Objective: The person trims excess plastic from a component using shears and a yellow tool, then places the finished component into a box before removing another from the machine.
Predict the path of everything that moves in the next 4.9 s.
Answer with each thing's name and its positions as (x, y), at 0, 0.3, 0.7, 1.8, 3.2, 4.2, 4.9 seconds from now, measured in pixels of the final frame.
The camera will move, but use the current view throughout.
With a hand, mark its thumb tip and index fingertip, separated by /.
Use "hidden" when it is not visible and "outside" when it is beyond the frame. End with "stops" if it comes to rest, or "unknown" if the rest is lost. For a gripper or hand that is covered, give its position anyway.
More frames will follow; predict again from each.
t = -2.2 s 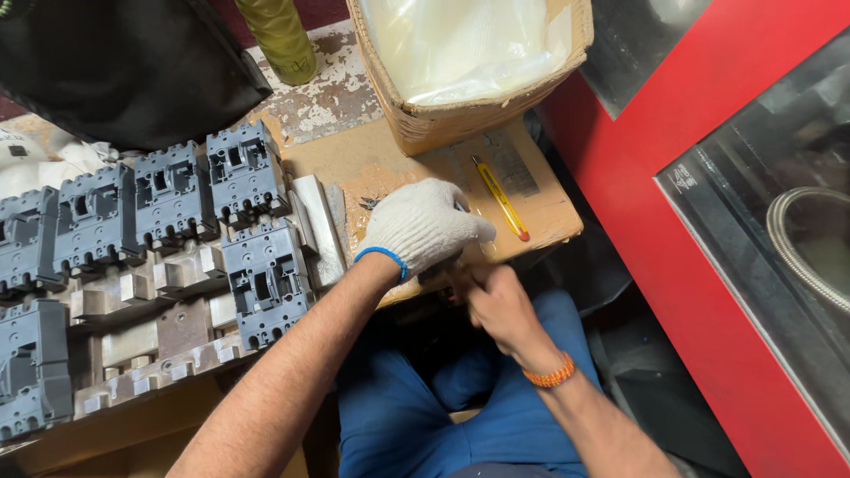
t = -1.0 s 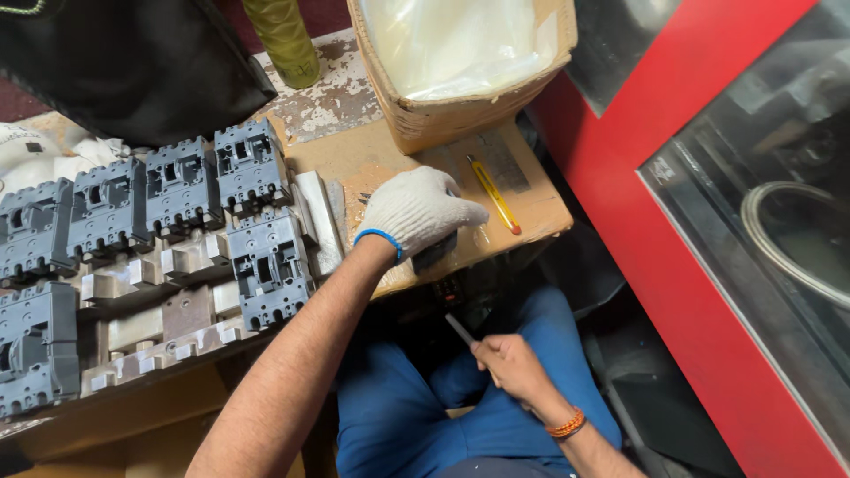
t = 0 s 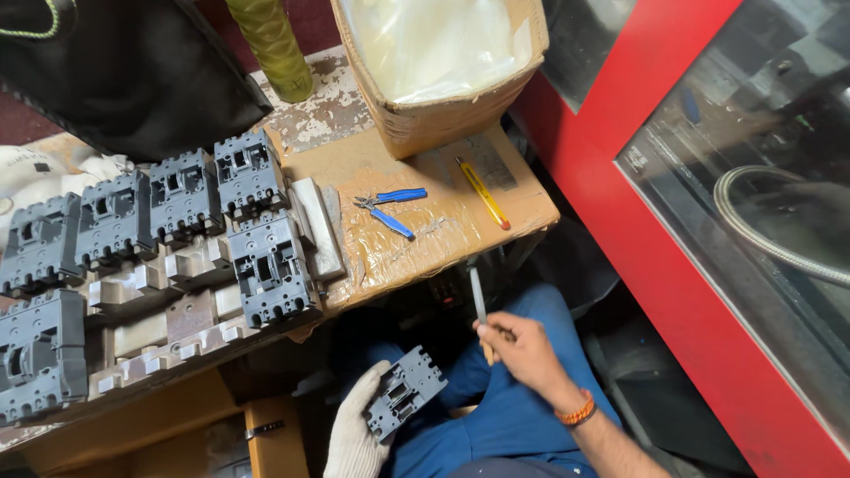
grey plastic breaker housing: (404, 393) (404, 386) (402, 383) (410, 382) (401, 363) stops
metal file with wooden handle: (481, 315) (470, 242) (449, 215) stops
yellow utility knife: (483, 194) (483, 194) (483, 194) (493, 331) hidden hidden hidden
left hand: (371, 375)/(387, 364) (369, 371)/(386, 359) (367, 369)/(385, 357) (372, 370)/(390, 357) (366, 357)/(382, 343) stops
right hand: (482, 329)/(475, 327) (470, 253)/(473, 250) (446, 212)/(462, 216) (476, 334)/(486, 332) (444, 311)/(450, 307) stops

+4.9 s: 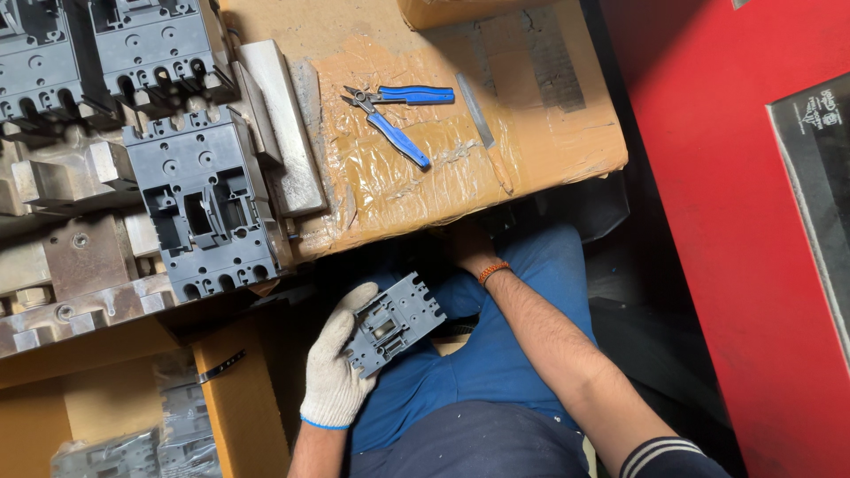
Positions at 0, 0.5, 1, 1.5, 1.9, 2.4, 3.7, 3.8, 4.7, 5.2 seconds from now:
grey plastic breaker housing: (392, 325) (392, 326) (392, 326) (395, 328) (415, 336) (479, 412) (358, 354) (361, 348) (362, 326) (361, 332)
yellow utility knife: hidden hidden hidden hidden (506, 328) (521, 350) (463, 237) (456, 222) hidden hidden
left hand: (347, 313)/(368, 294) (347, 313)/(368, 294) (347, 313)/(369, 294) (350, 314)/(371, 293) (363, 319)/(390, 307) (502, 452)/(483, 352) (350, 378)/(373, 308) (347, 373)/(375, 303) (343, 345)/(382, 286) (346, 352)/(384, 290)
right hand: (437, 236)/(448, 226) (438, 236)/(446, 218) (438, 236)/(444, 219) (448, 228)/(449, 208) (487, 322)/(470, 316) (489, 365)/(489, 367) (462, 248)/(479, 241) (454, 230)/(454, 214) (438, 246)/(442, 217) (442, 242)/(446, 215)

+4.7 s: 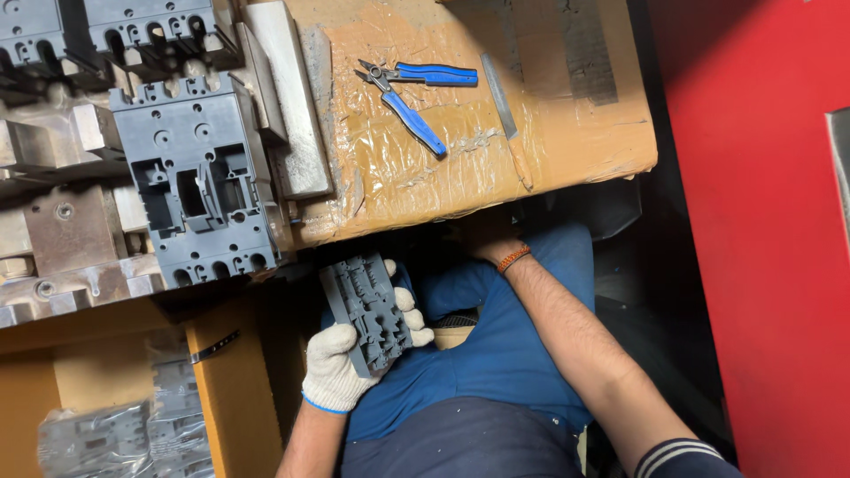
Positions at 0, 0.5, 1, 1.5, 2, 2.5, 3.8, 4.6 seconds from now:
grey plastic breaker housing: (367, 313) (366, 319) (369, 325) (370, 322) (372, 311) (373, 308) (367, 352) (368, 381)
yellow utility knife: hidden hidden hidden hidden hidden hidden (491, 374) (477, 388)
left hand: (346, 332)/(391, 272) (349, 339)/(391, 277) (350, 345)/(391, 283) (353, 341)/(394, 281) (351, 329)/(396, 271) (353, 322)/(397, 265) (351, 358)/(388, 319) (349, 393)/(371, 336)
right hand: (447, 233)/(453, 203) (451, 229)/(458, 201) (455, 229)/(463, 212) (464, 223)/(466, 194) (446, 187)/(450, 159) (447, 189)/(449, 164) (472, 370)/(465, 352) (458, 383)/(468, 377)

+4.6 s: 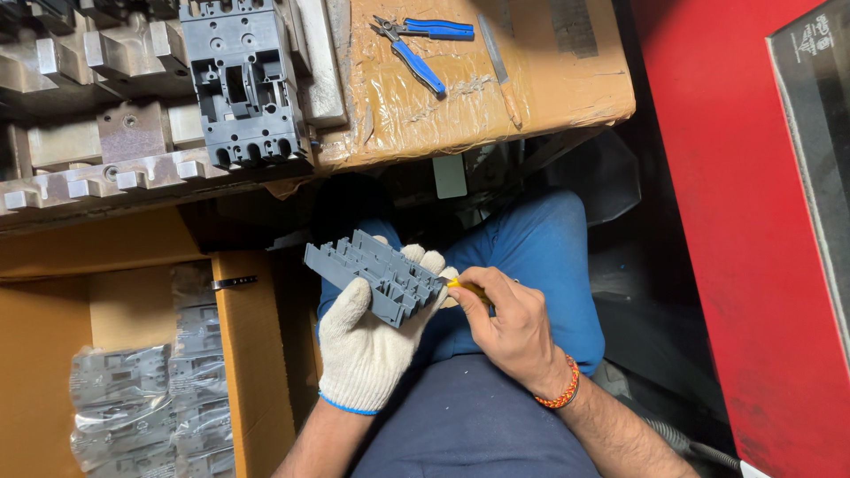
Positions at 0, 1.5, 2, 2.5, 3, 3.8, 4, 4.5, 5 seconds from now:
grey plastic breaker housing: (375, 276) (374, 273) (374, 273) (388, 275) (378, 266) (456, 359) (458, 360) (459, 365) (449, 359)
yellow utility knife: (470, 291) (457, 291) (475, 318) (469, 328) (472, 332) (498, 304) (477, 314) (472, 257) (491, 295)
left hand: (359, 279)/(378, 243) (367, 285)/(374, 238) (370, 279)/(375, 238) (390, 285)/(392, 237) (400, 279)/(389, 240) (464, 355)/(489, 336) (464, 354)/(487, 334) (461, 362)/(492, 344) (454, 358)/(482, 339)
right hand: (454, 287)/(462, 281) (451, 291)/(457, 285) (455, 311)/(456, 299) (447, 327)/(446, 314) (446, 346)/(444, 334) (498, 307)/(487, 284) (484, 320)/(472, 300) (466, 278)/(468, 274) (500, 304)/(484, 287)

